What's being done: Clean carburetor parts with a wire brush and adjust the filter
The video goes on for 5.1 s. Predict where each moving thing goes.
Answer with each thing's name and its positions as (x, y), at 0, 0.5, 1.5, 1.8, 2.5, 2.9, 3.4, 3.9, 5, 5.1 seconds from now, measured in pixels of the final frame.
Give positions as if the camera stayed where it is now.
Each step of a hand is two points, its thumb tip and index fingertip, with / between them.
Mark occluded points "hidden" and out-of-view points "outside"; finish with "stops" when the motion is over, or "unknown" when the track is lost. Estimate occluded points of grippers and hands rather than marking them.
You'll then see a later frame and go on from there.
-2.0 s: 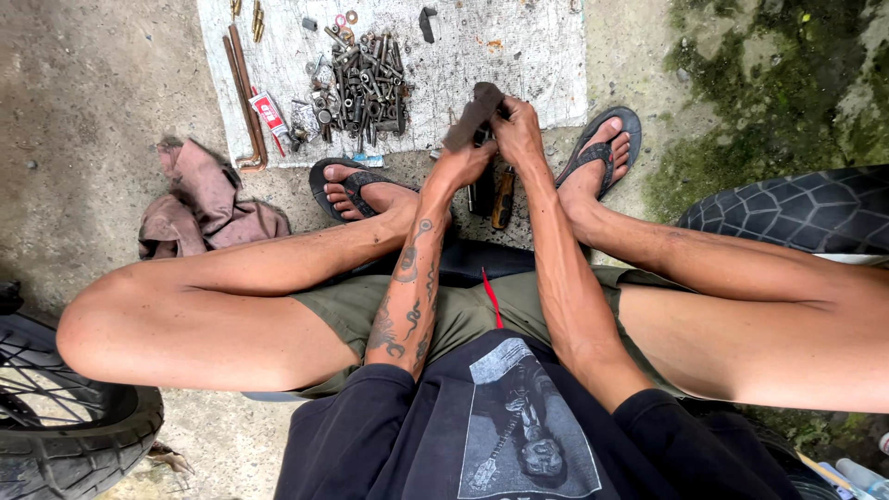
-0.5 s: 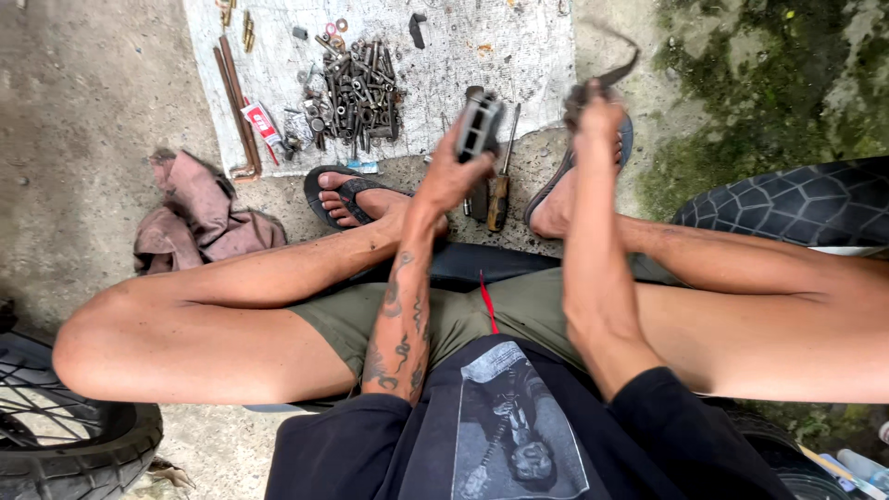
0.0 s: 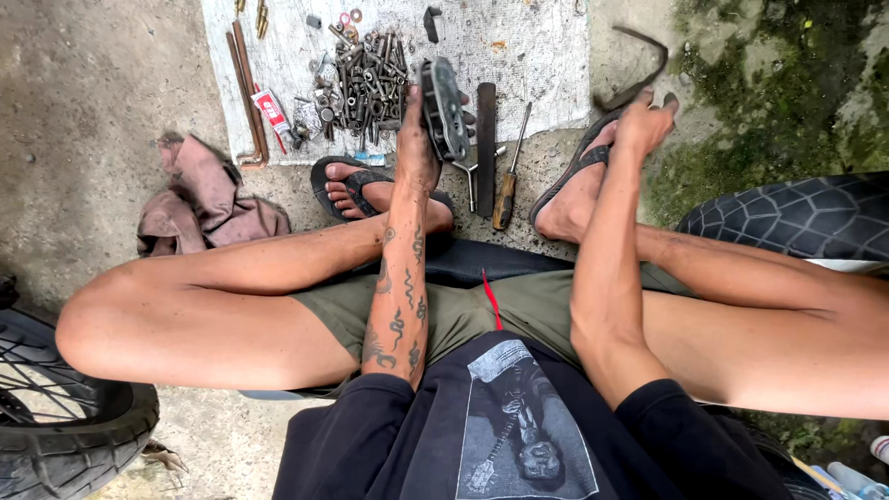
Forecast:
grey slotted metal filter housing: (444, 108) (410, 102) (405, 119) (407, 113) (429, 115) (423, 109) (469, 132) (451, 120) (465, 123) (450, 109)
wire brush: (485, 147) (472, 146) (434, 144) (452, 118) (325, 79) (330, 110) (416, 64) (363, 86) (406, 68) (401, 88)
left hand: (411, 90)/(448, 77) (367, 85)/(395, 76) (348, 86)/(414, 84) (352, 81)/(410, 87) (404, 74)/(435, 106) (393, 68)/(420, 107) (452, 82)/(461, 127) (427, 75)/(461, 107) (444, 79)/(474, 109) (423, 63)/(460, 104)
right hand: (651, 92)/(671, 97) (472, 163)/(508, 144) (459, 171)/(478, 176) (508, 135)/(501, 132) (454, 123)/(469, 83) (455, 166)/(468, 126) (492, 103)/(502, 75) (476, 143)/(493, 102) (486, 140)/(505, 102) (479, 163)/(492, 129)

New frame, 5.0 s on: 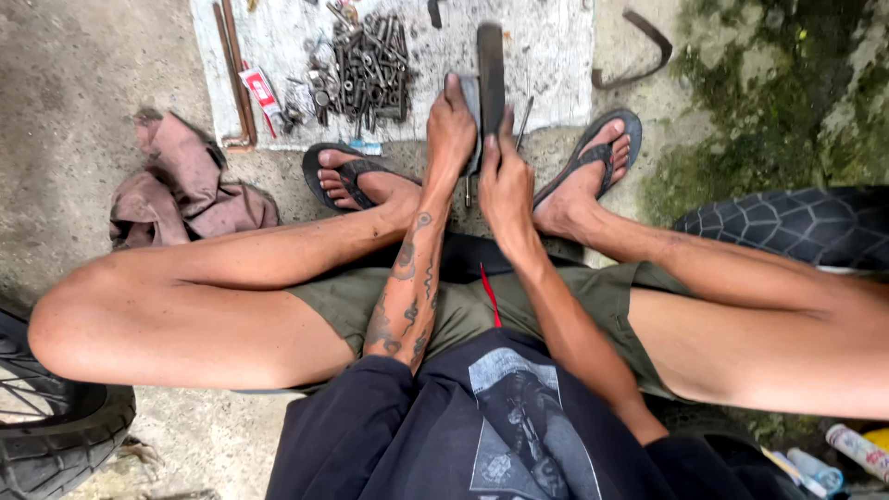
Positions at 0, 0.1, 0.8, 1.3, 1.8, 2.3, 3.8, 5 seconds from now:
grey slotted metal filter housing: (471, 122) (455, 107) (425, 81) (459, 110) (472, 123) (483, 136) (460, 103) (434, 84)
wire brush: (490, 96) (481, 126) (474, 136) (479, 103) (545, 51) (525, 63) (486, 89) (468, 136)
left hand: (453, 76)/(480, 108) (432, 58)/(465, 102) (386, 43)/(436, 62) (431, 65)/(462, 107) (457, 66)/(483, 105) (501, 103)/(494, 100) (438, 59)/(465, 63) (395, 47)/(414, 51)
right hand: (493, 142)/(514, 104) (486, 165)/(500, 131) (486, 191)/(501, 150) (483, 151)/(503, 109) (555, 90)/(542, 84) (509, 118)/(514, 127) (492, 143)/(502, 102) (473, 180)/(486, 140)

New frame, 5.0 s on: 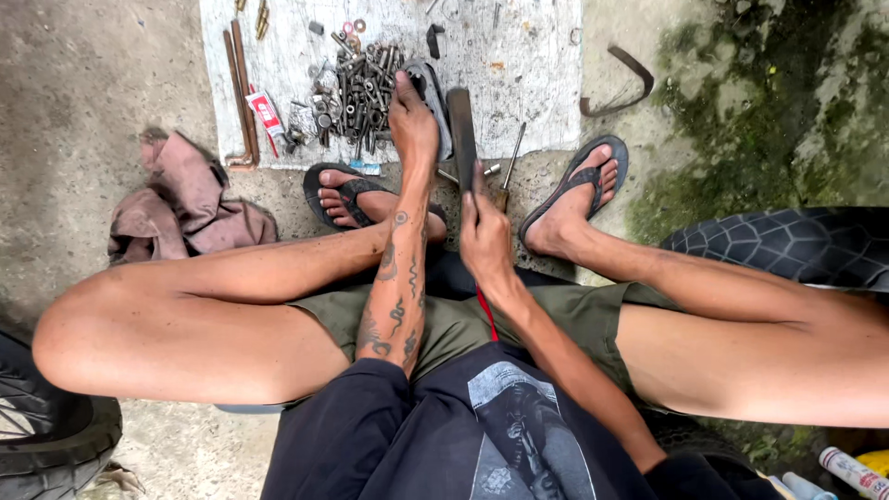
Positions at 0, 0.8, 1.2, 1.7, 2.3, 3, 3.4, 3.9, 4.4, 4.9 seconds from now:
grey slotted metal filter housing: (432, 110) (437, 111) (424, 106) (404, 110) (399, 110) (412, 123) (421, 127) (451, 126) (467, 120) (441, 121)
wire brush: (464, 158) (469, 105) (461, 159) (442, 113) (459, 134) (455, 143) (465, 127) (508, 110) (513, 114) (503, 113)
left hand: (396, 76)/(413, 80) (405, 79)/(441, 95) (387, 73)/(427, 92) (389, 95)/(405, 97) (382, 100)/(399, 98) (375, 98)/(385, 104) (384, 97)/(373, 122) (421, 86)/(429, 80) (419, 86)/(458, 60) (387, 89)/(443, 98)
right hand: (468, 200)/(481, 163) (482, 163)/(492, 126) (469, 205)/(478, 169) (455, 177)/(471, 141) (477, 192)/(482, 154) (465, 195)/(479, 159) (470, 180)/(489, 142) (488, 167)/(496, 167) (472, 174)/(499, 159) (494, 169)/(496, 151)

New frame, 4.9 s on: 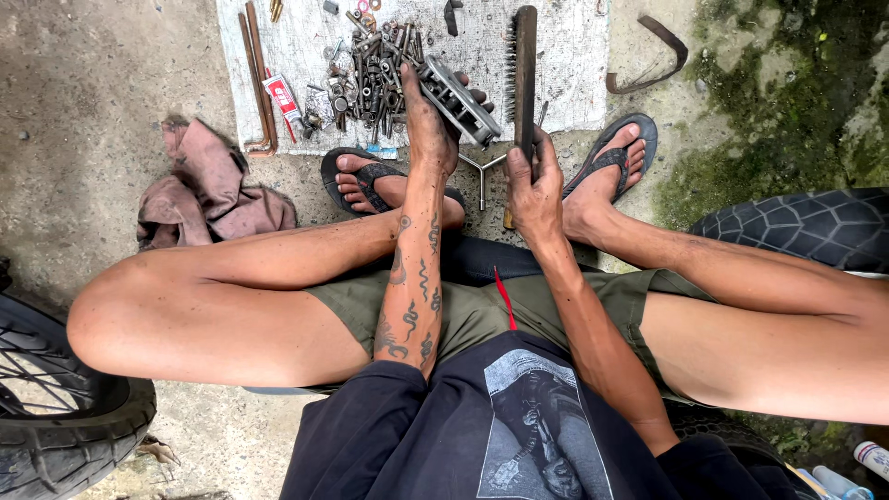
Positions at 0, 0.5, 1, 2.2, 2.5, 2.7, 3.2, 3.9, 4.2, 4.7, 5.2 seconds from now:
grey slotted metal filter housing: (458, 101) (442, 100) (461, 119) (477, 100) (461, 100) (457, 111) (447, 103) (460, 113) (467, 105) (472, 105) (456, 95)
wire brush: (524, 90) (472, 131) (485, 114) (525, 75) (510, 89) (510, 84) (473, 136) (546, 36) (519, 99) (515, 90) (535, 87)
left hand: (403, 68)/(461, 76) (398, 51)/(441, 86) (437, 66)/(465, 99) (423, 62)/(487, 78) (414, 63)/(464, 69) (409, 67)/(448, 83) (398, 56)/(429, 65) (428, 59)/(455, 71) (417, 62)/(450, 71) (429, 63)/(481, 76) (405, 64)/(443, 56)
right hand: (513, 150)/(515, 131) (477, 184)/(489, 137) (486, 158)/(499, 114) (499, 136)/(507, 128) (506, 128)/(500, 123) (517, 131)/(538, 89) (480, 180)/(493, 136) (532, 92)/(532, 72) (483, 153)/(503, 142) (489, 149)/(501, 132) (532, 128)/(518, 120)

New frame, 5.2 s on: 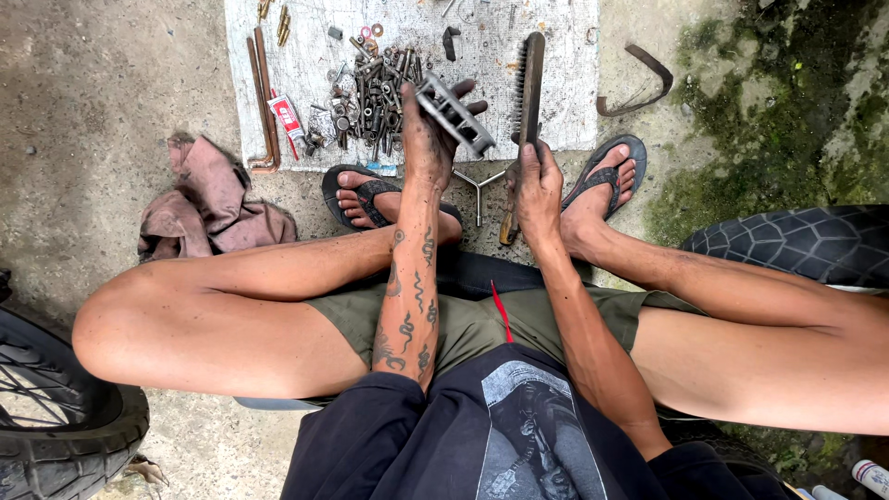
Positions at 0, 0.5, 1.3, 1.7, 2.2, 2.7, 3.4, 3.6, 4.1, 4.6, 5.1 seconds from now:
grey slotted metal filter housing: (454, 114) (452, 128) (442, 112) (454, 121) (440, 111) (463, 131) (452, 104) (470, 102) (443, 113) (430, 121) (454, 126)
wire brush: (529, 107) (478, 140) (471, 156) (521, 47) (471, 144) (485, 107) (524, 95) (532, 93) (520, 100) (459, 150) (479, 123)
left hand: (406, 85)/(442, 78) (426, 85)/(457, 103) (412, 68)/(435, 85) (427, 75)/(455, 97) (405, 63)/(444, 75) (445, 81)/(469, 91) (405, 71)/(446, 74) (410, 73)/(456, 65) (394, 80)/(458, 70) (391, 81)/(423, 78) (431, 83)/(447, 97)
right hand: (526, 146)/(513, 138) (482, 181)/(501, 139) (478, 198)/(494, 156) (525, 102)/(540, 64) (478, 186)/(493, 144) (487, 151)/(506, 110) (475, 164)/(503, 133) (494, 144)/(516, 137) (513, 151)/(507, 142) (466, 199)/(473, 155) (481, 164)/(494, 121)

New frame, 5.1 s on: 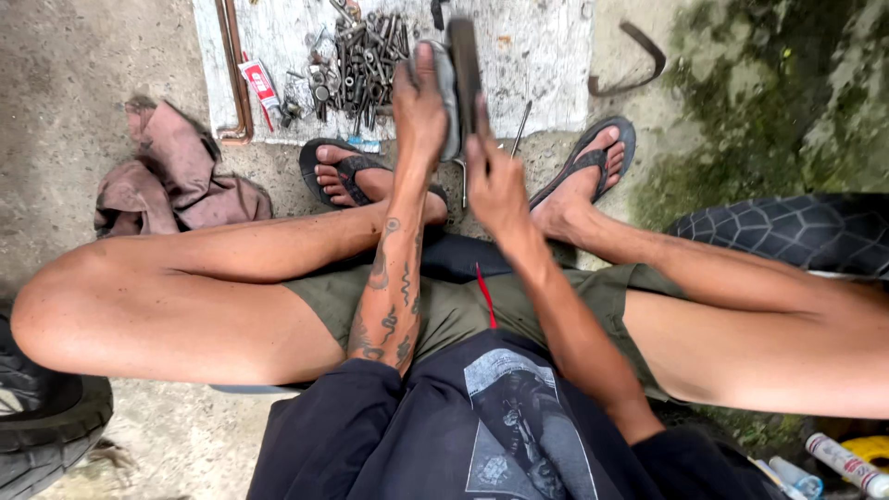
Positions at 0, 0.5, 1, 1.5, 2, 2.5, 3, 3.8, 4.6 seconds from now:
grey slotted metal filter housing: (443, 100) (413, 71) (446, 94) (431, 90) (453, 86) (455, 115) (433, 103) (434, 102) (418, 92)
wire brush: (469, 97) (451, 143) (581, 66) (516, 70) (509, 79) (479, 95) (465, 135) (471, 142) (457, 110)
left hand: (419, 51)/(435, 68) (382, 21)/(413, 41) (409, 38)/(451, 60) (390, 52)/(436, 46) (402, 39)/(441, 48) (433, 56)/(454, 98) (402, 35)/(409, 88) (406, 33)/(418, 81) (379, 27)/(399, 78)
right hand: (472, 141)/(485, 96) (457, 188)/(466, 146) (578, 81)/(562, 74) (515, 110)/(506, 82) (507, 124)/(506, 92) (484, 141)/(499, 92) (470, 182)/(481, 135) (484, 190)/(485, 138) (465, 168)/(477, 115)

